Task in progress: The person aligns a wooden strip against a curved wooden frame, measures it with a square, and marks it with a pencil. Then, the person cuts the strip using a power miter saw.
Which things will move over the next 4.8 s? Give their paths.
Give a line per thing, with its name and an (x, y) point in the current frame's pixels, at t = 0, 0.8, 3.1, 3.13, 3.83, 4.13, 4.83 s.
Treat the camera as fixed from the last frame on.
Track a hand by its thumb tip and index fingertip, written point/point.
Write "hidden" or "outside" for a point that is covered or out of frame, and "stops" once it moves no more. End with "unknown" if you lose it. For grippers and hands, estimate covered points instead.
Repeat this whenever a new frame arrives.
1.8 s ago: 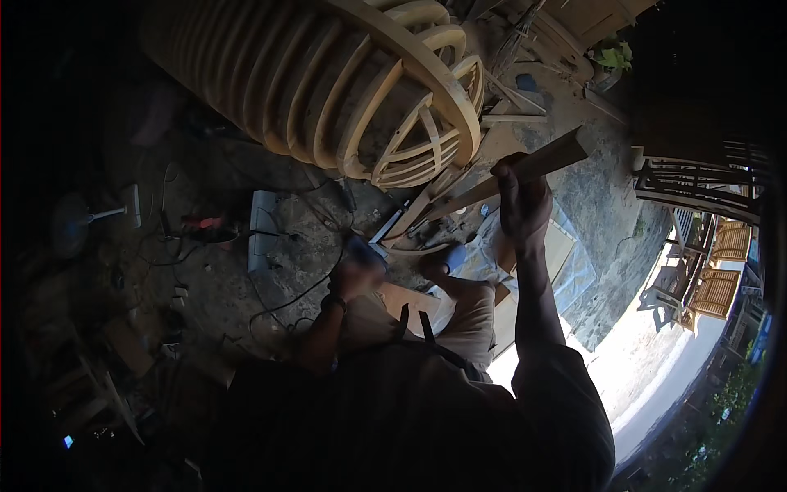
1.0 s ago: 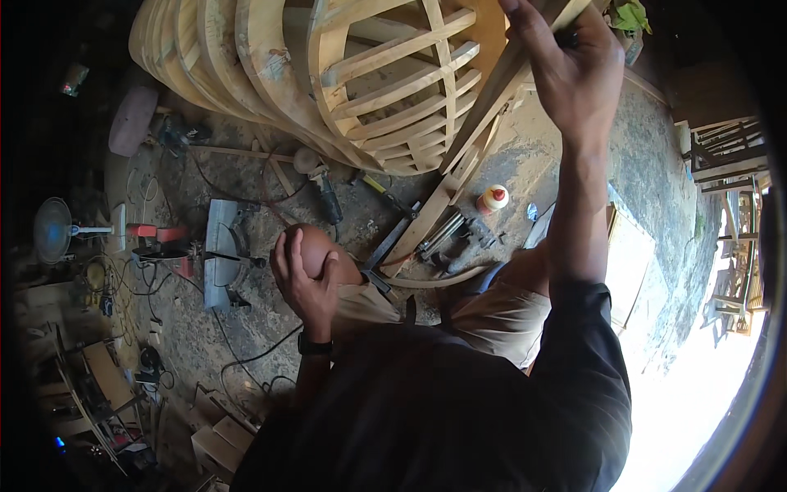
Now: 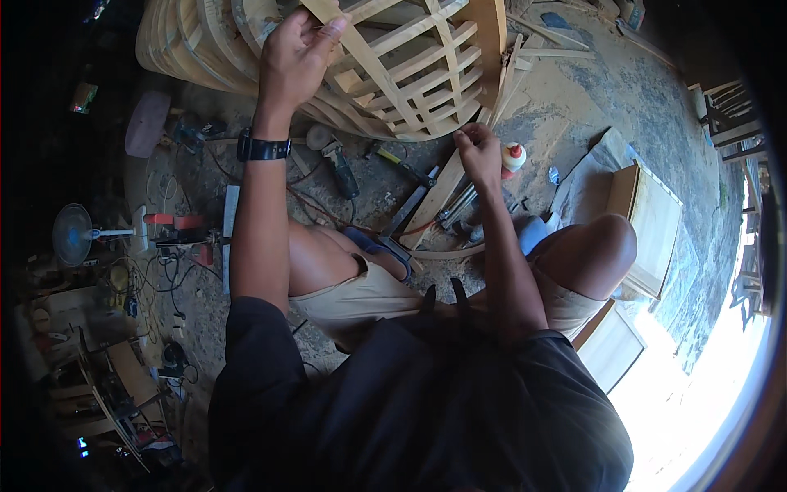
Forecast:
long curved wooden strip: (344, 34) (339, 28) (347, 17) (349, 18) (349, 40) (366, 34) (354, 46)
left hand: (341, 26)/(335, 6) outside (402, 61)/(370, 48) (403, 61)/(371, 50) (403, 77)/(389, 61) (385, 75)/(370, 62) (402, 77)/(382, 61)
right hand: (456, 132)/(462, 132) (398, 121)/(418, 114) (399, 109)/(410, 93) (400, 107)/(411, 91) (404, 113)/(417, 89) (434, 86)/(451, 69) (532, 203)/(532, 197)

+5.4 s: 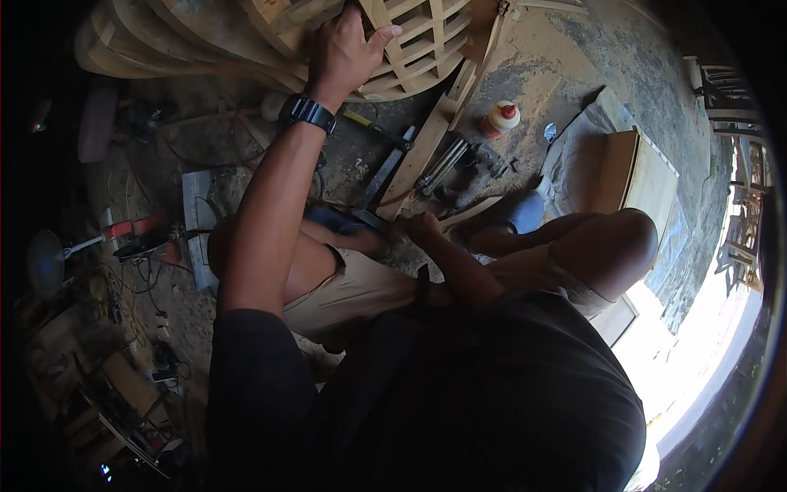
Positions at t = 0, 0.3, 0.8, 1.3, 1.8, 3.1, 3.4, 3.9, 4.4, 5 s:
long curved wooden strip: (374, 12) outside (388, 12) (385, 18) (386, 18) outside outside outside outside outside
metal try square: (376, 187) (376, 187) (376, 187) (376, 187) (376, 187) hidden hidden (369, 175) (408, 171) (408, 161)
short curved wooden offcut: (465, 216) (465, 216) (465, 216) (475, 218) (476, 226) (487, 160) stops
left hand: (393, 21)/outside (399, 27)/(369, 10) (406, 22)/(380, 1) (403, 21)/(373, 6) (401, 21)/(374, 8) (417, 25)/(401, 18) (410, 32)/(405, 21) (394, 28)/(382, 11) (390, 28)/(370, 4) (393, 25)/(370, 2)
right hand: (411, 230)/(414, 230) (436, 230)/(433, 221) (463, 198)/(470, 194) (432, 230)/(433, 231) (445, 239)/(446, 227) (391, 194)/(391, 184) (372, 207)/(370, 195) (362, 200)/(374, 195) (399, 178)/(408, 168) (423, 176)/(435, 172)

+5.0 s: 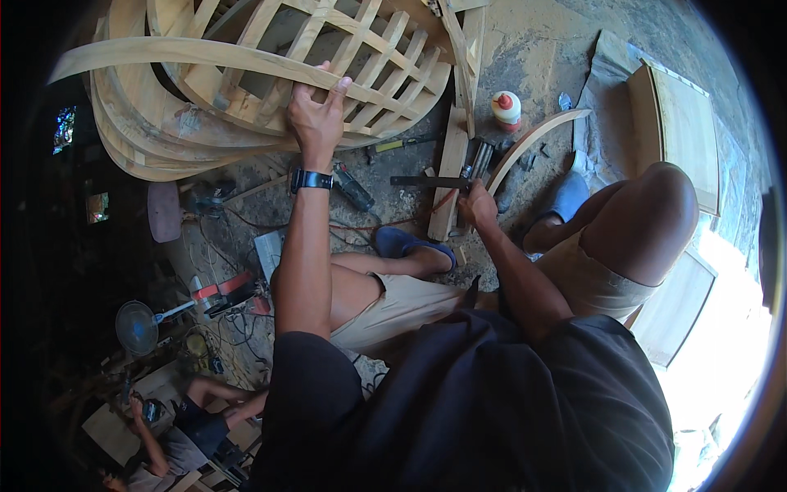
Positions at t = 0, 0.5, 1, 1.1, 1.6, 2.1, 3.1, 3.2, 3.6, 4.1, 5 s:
long curved wooden strip: (271, 64) (250, 89) (249, 88) (261, 78) (323, 58) (331, 45) (364, 92) (367, 97) (298, 64) (274, 38) (325, 39)
metal try square: (440, 182) (418, 182) (418, 182) (418, 182) (418, 182) (418, 182) (418, 182) (418, 182) (418, 182) (418, 182) (439, 185)
blue and black marking pencil: hidden hidden (391, 112) (396, 110) (408, 102) (400, 78) (418, 56) (420, 53) (428, 44) stops
left hand: (352, 77)/(328, 65) (343, 88)/(323, 76) (351, 88)/(321, 64) (357, 86)/(325, 61) (363, 84)/(338, 58) (366, 81)/(345, 60) (345, 73)/(333, 72) (346, 73)/(337, 72) (348, 82)/(333, 74) (344, 104)/(320, 95) (484, 191)/(466, 184)
right hand: (460, 191)/(472, 184) (369, 111)/(378, 97) (366, 104)/(371, 99) (370, 102)/(374, 97) (375, 97)/(381, 93) (376, 91)/(371, 59) (361, 79)/(342, 57) (359, 81)/(342, 57) (365, 91)/(336, 65) (370, 91)/(346, 66) (374, 86)/(359, 65)

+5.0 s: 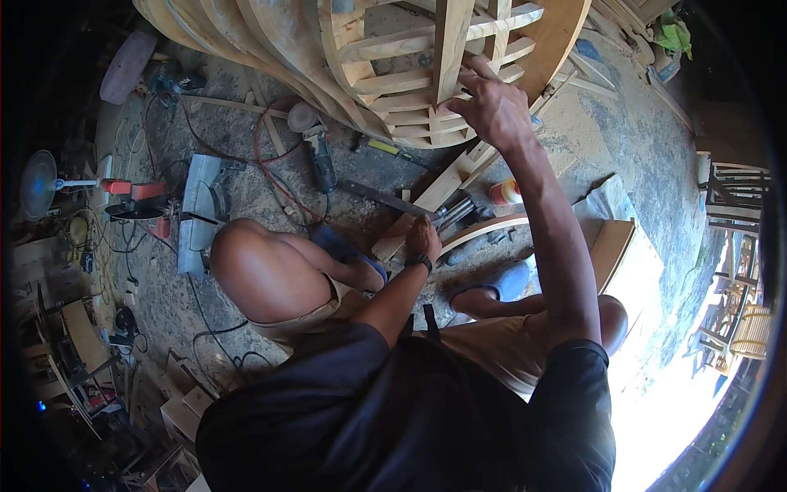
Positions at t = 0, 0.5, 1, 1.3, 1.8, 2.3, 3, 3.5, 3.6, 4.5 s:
long curved wooden strip: (451, 31) outside (421, 10) (431, 9) (442, 12) (441, 21) (446, 35) (448, 50) stops
metal try square: (403, 207) (399, 199) (374, 208) (313, 208) (437, 253) (431, 245) (426, 129) (428, 124) (433, 126) (426, 106)
left hand: (440, 234)/(428, 219) (436, 217)/(429, 213) (371, 221)/(373, 179) (228, 247)/(293, 215) (434, 332)/(419, 252) (437, 320)/(418, 241) (413, 132)/(413, 107) (423, 107)/(413, 88) (428, 107)/(417, 92) (439, 109)/(424, 82)
right hand: (453, 105)/(454, 77) (451, 108)/(451, 72) (443, 106)/(444, 77) (446, 103)/(448, 75) (448, 102)/(451, 70) (448, 101)/(451, 70) (448, 100)/(450, 69) stops

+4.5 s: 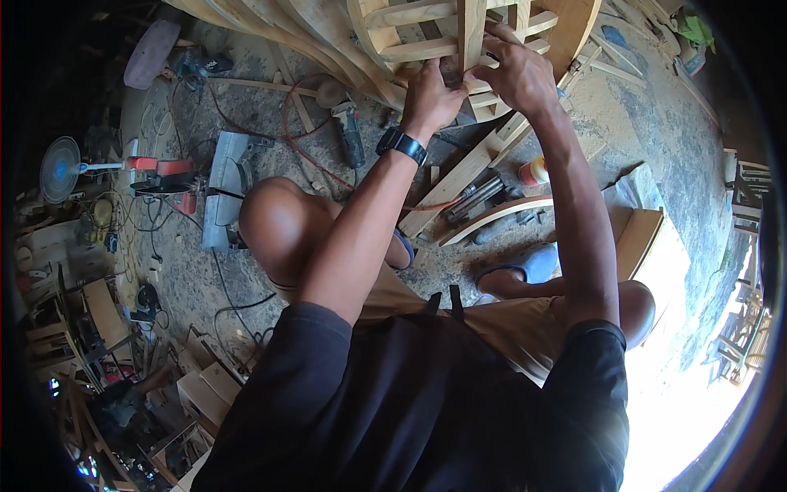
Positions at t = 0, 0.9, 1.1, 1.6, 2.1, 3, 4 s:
long curved wooden strip: (472, 22) (477, 22) (485, 19) (505, 23) (521, 16) (539, 8) (546, 8)
metal try square: (453, 76) (455, 71) (466, 118) (473, 122) (478, 124) hidden hidden
blue and black marking pencil: (559, 92) hidden hidden (522, 63) (536, 98) (457, 76) (455, 76)
left hand: (466, 81)/(451, 55) (473, 83)/(458, 61) (472, 92)/(457, 71) (479, 95)/(457, 76) (482, 90)/(462, 79) (481, 92)/(462, 75) (479, 90)/(460, 68)
right hand: (477, 69)/(473, 36) (477, 73)/(479, 42) (478, 76)/(480, 49) (497, 64)/(497, 34) (585, 91)/(535, 97) (440, 122)/(441, 98) (433, 127)/(425, 99)

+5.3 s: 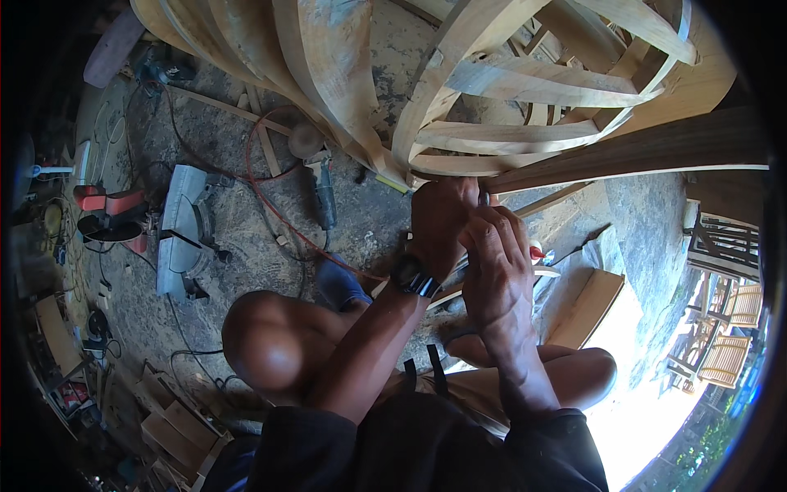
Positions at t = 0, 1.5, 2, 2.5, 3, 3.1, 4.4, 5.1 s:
long curved wooden strip: (621, 154) (581, 112) (545, 121) (555, 131) (547, 127) (542, 130) (527, 128) (534, 115)
metal try square: hidden (478, 221) (447, 196) (459, 274) (454, 276) (452, 272) (459, 322) (487, 232)
blue and black marking pencil: (484, 200) (539, 183) (533, 179) (540, 178) (537, 175) (538, 176) (532, 172) (529, 171)
left hand: (492, 209)/(476, 188) (491, 197)/(473, 171) (470, 205)/(448, 162) (476, 337)/(461, 316) (452, 358)/(458, 338) (454, 345)/(461, 321) (462, 368)/(454, 316) (489, 215)/(484, 176)
right hand: (466, 247)/(470, 226) (511, 181)/(514, 162) (504, 177)/(513, 154) (506, 179)/(521, 165) (506, 175)/(515, 155) (506, 176)/(517, 156) (502, 174)/(517, 154) (501, 173)/(511, 152)

